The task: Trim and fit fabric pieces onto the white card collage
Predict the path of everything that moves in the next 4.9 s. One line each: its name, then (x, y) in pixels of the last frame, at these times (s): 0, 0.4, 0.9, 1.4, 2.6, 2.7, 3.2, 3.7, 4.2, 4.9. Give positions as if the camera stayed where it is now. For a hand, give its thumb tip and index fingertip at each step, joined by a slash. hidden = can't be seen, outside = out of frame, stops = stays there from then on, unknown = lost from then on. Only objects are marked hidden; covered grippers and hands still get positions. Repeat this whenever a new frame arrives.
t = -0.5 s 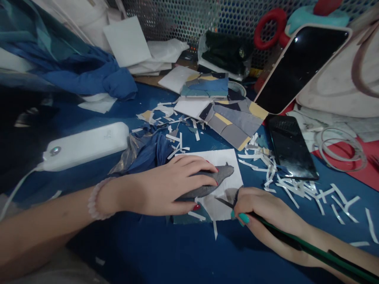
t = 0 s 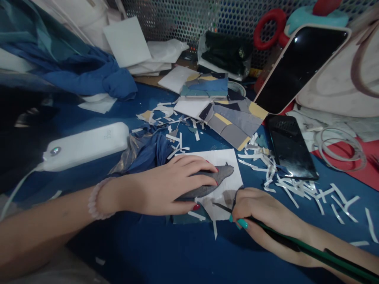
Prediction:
long green-handled craft tool: (296, 244) (296, 239) (297, 237) (299, 236) (299, 235) (299, 234) (297, 233) (297, 233) (298, 237) (297, 242)
right hand: (241, 208)/(239, 228) (238, 207)/(238, 229) (240, 203)/(240, 227) (239, 202)/(240, 226) (241, 205)/(244, 230) (242, 205)/(244, 231) (242, 202)/(243, 227) (240, 206)/(244, 231) (241, 214)/(244, 237) (240, 212)/(236, 232)

